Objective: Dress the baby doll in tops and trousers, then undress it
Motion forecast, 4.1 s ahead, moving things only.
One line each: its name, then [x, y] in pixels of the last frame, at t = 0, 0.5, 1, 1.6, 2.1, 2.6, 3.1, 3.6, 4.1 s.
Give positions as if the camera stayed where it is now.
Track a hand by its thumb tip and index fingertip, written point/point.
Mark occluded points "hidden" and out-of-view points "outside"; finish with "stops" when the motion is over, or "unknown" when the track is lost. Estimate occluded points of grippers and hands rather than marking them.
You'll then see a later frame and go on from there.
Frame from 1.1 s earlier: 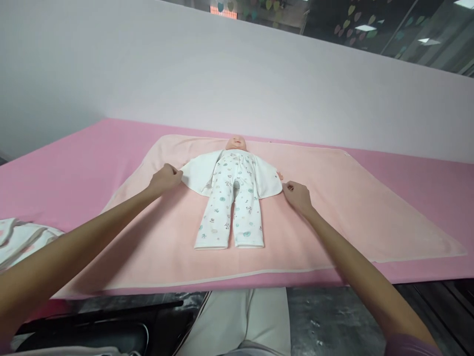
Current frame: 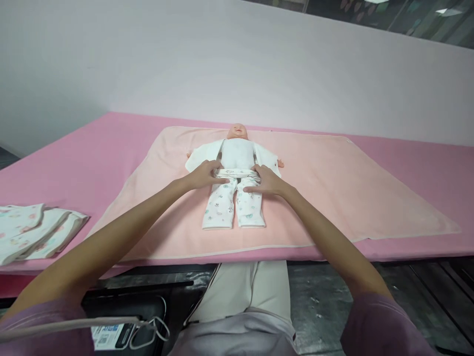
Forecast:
white patterned baby trousers: [236, 196] [238, 217] [237, 237] hidden hidden hidden hidden hidden hidden
left hand: [231, 182]/[222, 177] [233, 202]/[222, 189] [227, 229]/[216, 216] [213, 240]/[204, 190] [216, 41]/[191, 24] unknown
right hand: [243, 191]/[251, 177] [246, 212]/[254, 191] [248, 226]/[254, 213] [284, 255]/[288, 214] [407, 75]/[371, 86] unknown

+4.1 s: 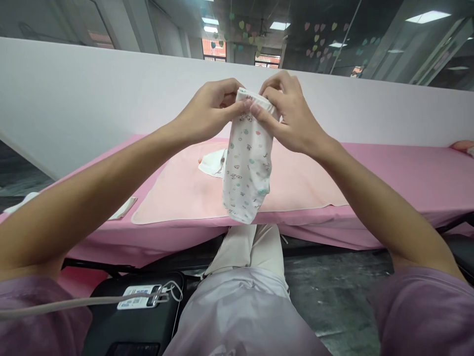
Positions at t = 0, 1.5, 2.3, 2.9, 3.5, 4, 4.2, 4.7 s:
white patterned baby trousers: [247, 158] [253, 140] [248, 132] [247, 138] [249, 143] [245, 122] [243, 122] [230, 143]
right hand: [253, 104]/[259, 117] [257, 74]/[273, 90] [245, 71]/[258, 80] [236, 67]/[258, 87] [235, 69]/[254, 89] [214, 47]/[246, 82] [219, 46]/[252, 82] [221, 84]/[239, 47]

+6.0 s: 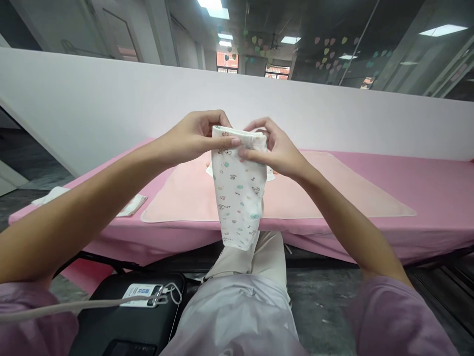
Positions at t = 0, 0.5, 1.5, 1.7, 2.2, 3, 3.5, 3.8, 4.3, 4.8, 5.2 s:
white patterned baby trousers: [239, 186] [248, 168] [242, 180] [242, 180] [245, 173] [246, 172] [243, 164] [226, 160] [238, 170] [246, 163] [257, 173]
left hand: [245, 143]/[229, 140] [227, 141]/[232, 128] [223, 137]/[231, 130] [226, 135]/[234, 120] [227, 123]/[231, 128] [231, 111]/[222, 125] [243, 121]/[228, 119] [241, 106]/[225, 113] [235, 115]/[227, 122] [242, 113]/[243, 99] [242, 129]/[243, 110]
right hand: [239, 158]/[242, 134] [257, 138]/[255, 123] [252, 144]/[250, 133] [253, 139]/[251, 131] [255, 133]/[256, 125] [255, 127]/[254, 119] [252, 122]/[253, 106] [247, 133]/[251, 129] [252, 129]/[260, 139] [256, 122]/[262, 107] [267, 110]/[264, 109]

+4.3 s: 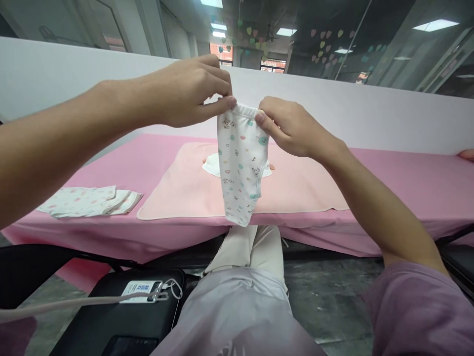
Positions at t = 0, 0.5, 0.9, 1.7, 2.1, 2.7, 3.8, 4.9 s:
white patterned baby trousers: [242, 161] [248, 154] [259, 165] [228, 149] [164, 154] [119, 173] [122, 179] [122, 179]
white patterned baby top: [212, 165] [212, 165] [212, 165] [212, 165] [212, 165] [212, 165] [218, 150] [232, 162]
baby doll: [232, 166] [232, 166] [232, 166] [232, 166] [232, 166] [232, 166] [238, 166] [250, 163]
left hand: [237, 104]/[227, 113] [245, 102]/[244, 88] [244, 119]/[244, 100] [231, 90]/[219, 100] [140, 120]/[136, 130] unknown
right hand: [256, 119]/[262, 131] [260, 112]/[264, 96] [272, 98]/[267, 98] [231, 180]/[228, 168] [190, 181]/[190, 177] [147, 184]/[153, 173] [225, 157]/[226, 153] [246, 147]/[246, 142]

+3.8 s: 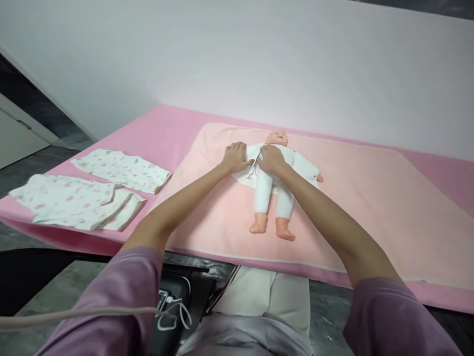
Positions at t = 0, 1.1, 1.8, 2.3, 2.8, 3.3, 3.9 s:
white patterned baby top: [256, 167] [266, 167] [258, 172] [255, 169] [274, 175] [287, 174] [291, 172]
baby doll: [275, 176] [289, 173] [275, 172] [267, 169] [266, 170] [256, 167] [402, 195]
left hand: [251, 160]/[245, 147] [245, 157]/[246, 152] [252, 141]/[244, 129] [299, 167]/[297, 161] [292, 163]/[295, 154] [282, 143]/[273, 135] [252, 155]/[248, 149]
right hand: [256, 156]/[258, 149] [289, 145]/[290, 136] [296, 160]/[289, 153] [302, 169]/[298, 164] [303, 173]/[307, 166] [304, 175]/[308, 170] [322, 161]/[332, 149]

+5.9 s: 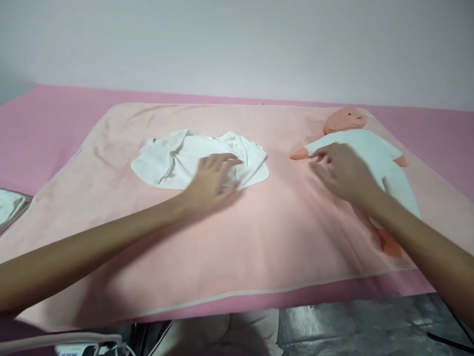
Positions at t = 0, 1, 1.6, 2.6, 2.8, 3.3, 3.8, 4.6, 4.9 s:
white patterned baby top: [199, 160] [185, 176] [128, 307] outside hidden hidden hidden hidden hidden
left hand: [239, 181]/[244, 165] [175, 190]/[175, 173] [96, 315]/[107, 288] [40, 210]/[63, 204] unknown
right hand: [314, 158]/[316, 154] [222, 193]/[223, 183] [238, 302]/[233, 274] [208, 263]/[247, 215] unknown

